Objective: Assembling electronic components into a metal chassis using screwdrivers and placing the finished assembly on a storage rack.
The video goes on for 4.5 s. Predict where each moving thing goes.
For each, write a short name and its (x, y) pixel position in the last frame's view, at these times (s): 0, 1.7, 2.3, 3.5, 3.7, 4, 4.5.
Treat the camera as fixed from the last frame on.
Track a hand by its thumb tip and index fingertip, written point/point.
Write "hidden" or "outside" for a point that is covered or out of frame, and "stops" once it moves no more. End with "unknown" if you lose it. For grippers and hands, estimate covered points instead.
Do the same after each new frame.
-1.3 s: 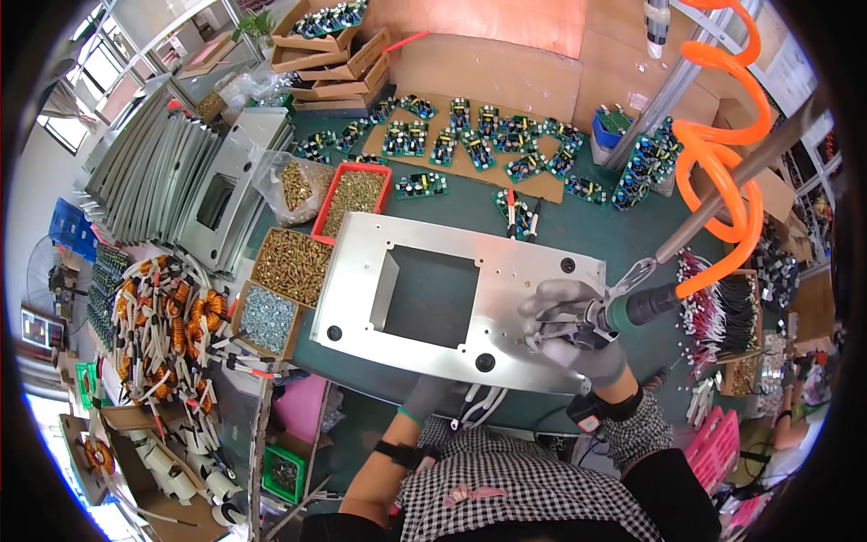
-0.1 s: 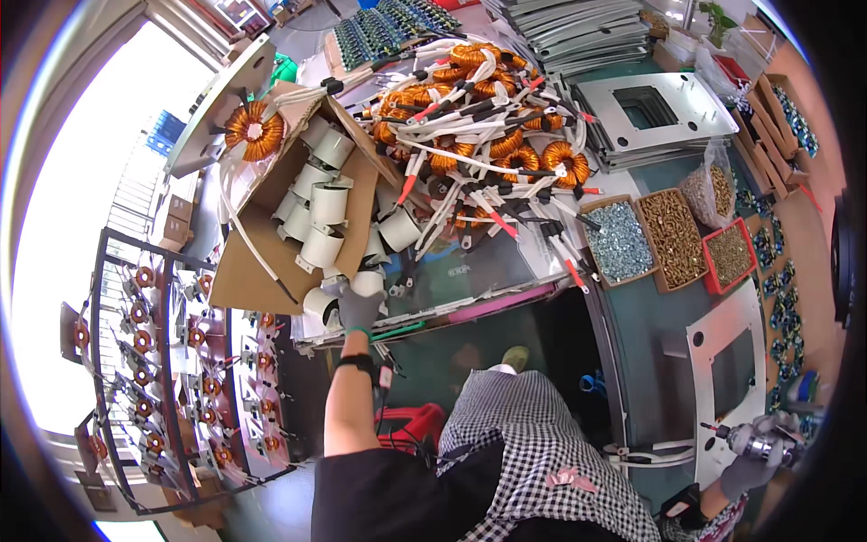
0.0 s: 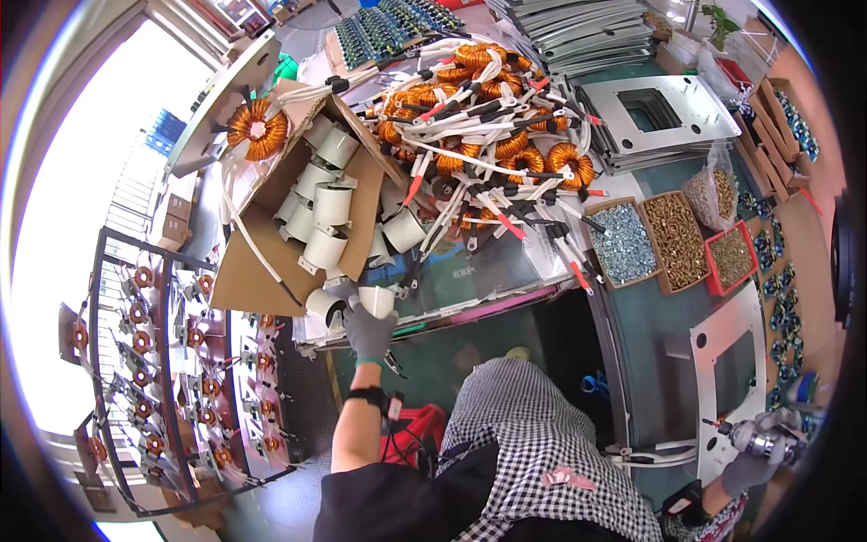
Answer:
white cylindrical capacitor: (377, 301) (749, 425) stops
left hand: (391, 314)/(352, 295) (736, 428)/(757, 425) (737, 433)/(769, 422) (705, 189)/(704, 181) (712, 179)/(710, 176) (771, 265)/(768, 276) (752, 431)/(756, 429)
right hand: (778, 442)/(788, 413) (749, 508)/(760, 498) unknown

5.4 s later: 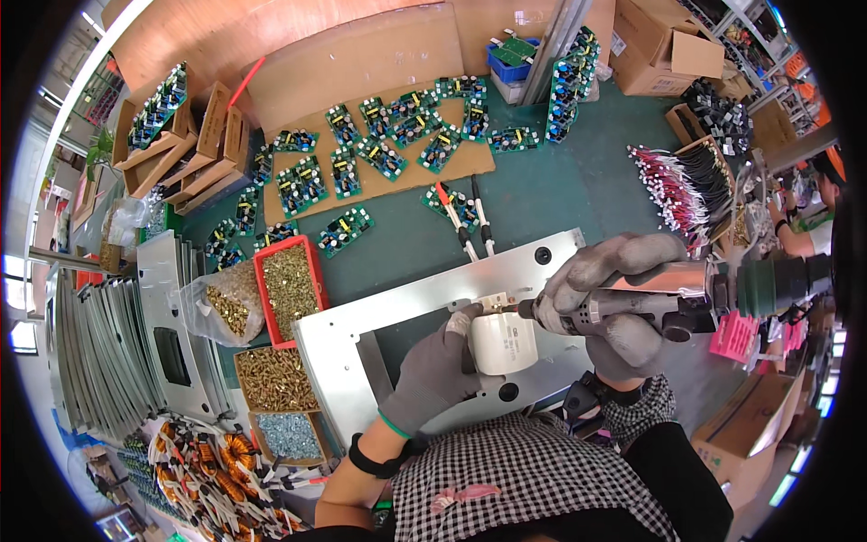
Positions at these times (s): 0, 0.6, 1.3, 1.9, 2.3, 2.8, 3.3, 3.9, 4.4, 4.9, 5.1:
pneumatic screwdriver with orange coiled hose: (684, 295) (621, 295) (595, 297) (559, 276) (588, 258) (660, 439) (654, 463) (613, 396) (581, 379) (633, 418) (724, 362)
left hand: (498, 378)/(475, 304) (502, 380)/(471, 317) (483, 383)/(470, 314) (479, 373)/(463, 310) (458, 366)/(440, 320) (446, 385)/(471, 365) (464, 397)/(489, 383) (424, 360)/(432, 339) (405, 367)/(416, 345) (389, 258)/(388, 236) (342, 211)/(340, 202)
right hand: (608, 323)/(629, 251) (548, 314)/(557, 255) (513, 305)/(524, 265) (503, 298)/(512, 267) (521, 288)/(531, 246) (574, 479)/(577, 421) (592, 474)/(570, 452) (529, 408)/(548, 384) (507, 388)/(517, 369) (553, 413)/(578, 385) (649, 350)/(679, 309)

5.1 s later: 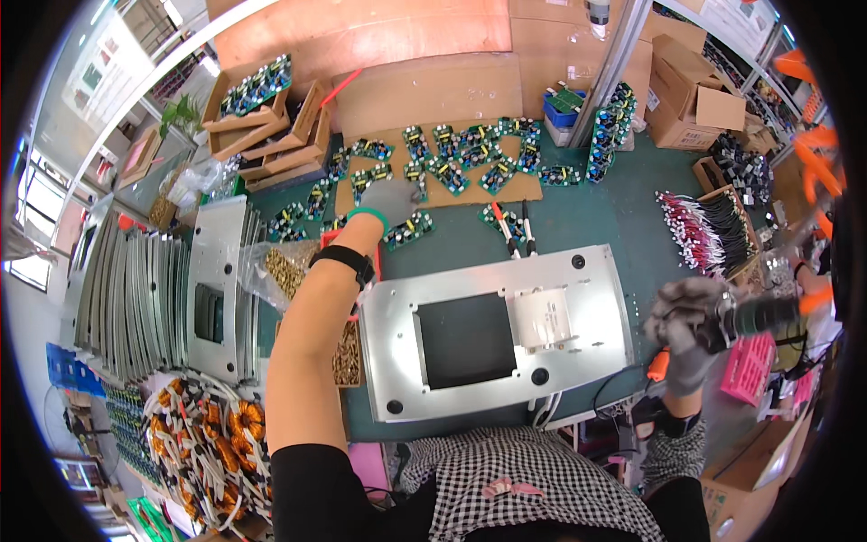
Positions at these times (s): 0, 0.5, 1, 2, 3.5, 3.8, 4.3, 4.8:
pneumatic screwdriver with orange coiled hose: (725, 320) (633, 185) (590, 223) stops
green circuit board: (408, 229) (423, 217) (616, 301) (584, 307) stops
orange and black electric screwdriver: (658, 364) (658, 364) (658, 364) (658, 364) (778, 304) (781, 324) (783, 390) (809, 386)
left hand: (415, 207)/(412, 201) (413, 232)/(418, 203) (606, 324)/(607, 250) (477, 222)/(476, 211) (300, 347)/(293, 335) (338, 283)/(336, 273) (344, 265)/(343, 261) (316, 255)/(324, 248)
right hand: (663, 318)/(685, 283) (605, 208)/(616, 185) (664, 287)/(663, 274) (610, 237)/(604, 227) (748, 276)/(763, 257) (789, 332)/(804, 311) (790, 418)/(800, 383) unknown

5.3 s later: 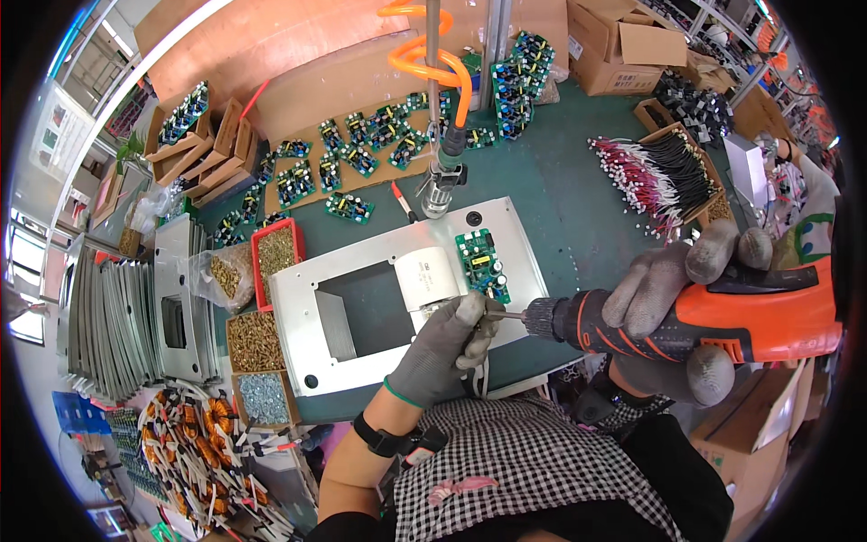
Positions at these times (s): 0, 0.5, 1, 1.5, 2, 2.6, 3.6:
green circuit board: (482, 266) (482, 266) (482, 266) (482, 266) (482, 266) (482, 266) (466, 252)
orange and black electric screwdriver: (704, 314) (693, 274) (671, 236) (663, 223) (655, 217) (639, 158) (607, 132)
left hand: (472, 292)/(498, 316) (474, 279)/(502, 301) (472, 264)/(505, 284) (476, 256)/(505, 280) (470, 255)/(498, 293) (467, 253)/(470, 241) (486, 277)/(488, 268)
right hand: (693, 380)/(753, 227) (681, 352)/(727, 199) (666, 307)/(703, 165) (657, 299)/(691, 154) (646, 297)/(683, 153) (634, 224)/(655, 120) (593, 180)/(609, 117)

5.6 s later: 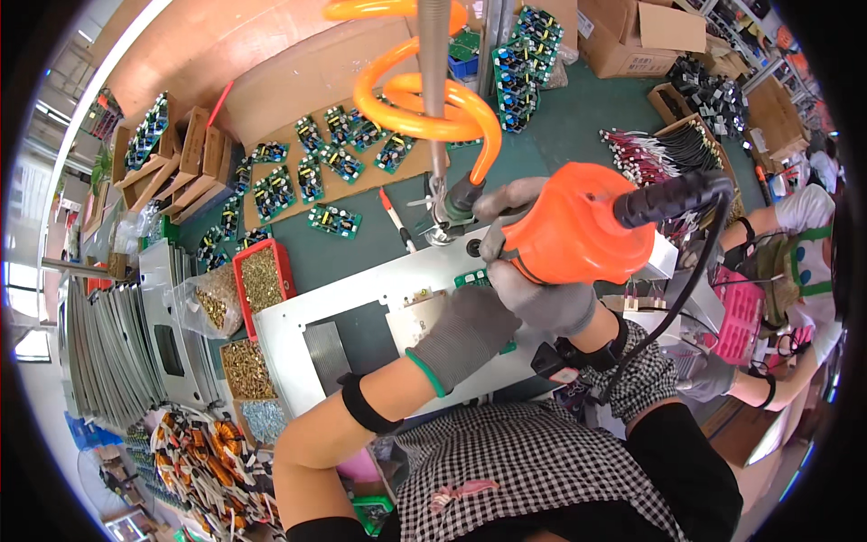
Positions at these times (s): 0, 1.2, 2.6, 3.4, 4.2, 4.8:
orange and black electric screwdriver: (569, 230) (657, 482) (605, 365) (579, 372) (653, 462) (637, 468)
left hand: (507, 321)/(505, 312) (439, 387)/(463, 368) (471, 359)/(476, 349) (454, 369)/(467, 355) (467, 380)/(483, 368) (458, 384)/(483, 372)
right hand: (503, 248)/(499, 213) (640, 504)/(744, 422) (524, 379)/(554, 330) (501, 386)/(499, 345) (610, 493)/(684, 395) (592, 492)/(659, 408)

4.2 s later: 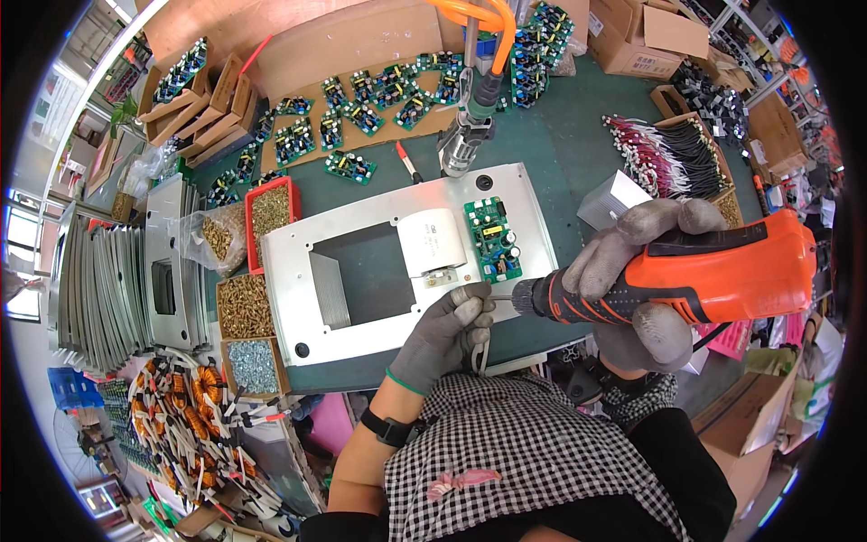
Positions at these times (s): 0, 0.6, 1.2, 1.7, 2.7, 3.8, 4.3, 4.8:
orange and black electric screwdriver: (684, 276) (670, 285) (670, 282) (645, 242) (611, 225) (664, 284) (641, 229) (564, 129)
left hand: (471, 299)/(487, 295) (463, 297)/(487, 301) (468, 303)/(488, 321) (461, 297)/(479, 291) (475, 285)/(489, 281) (468, 277)/(492, 287) (453, 265)/(483, 282) (483, 276)/(507, 294)
right hand: (648, 335)/(688, 192) (628, 336)/(669, 205) (617, 315)/(663, 210) (570, 256)/(618, 193) (542, 256)/(558, 198) (603, 315)/(654, 220) (594, 274)/(634, 167) (501, 148)/(521, 95)

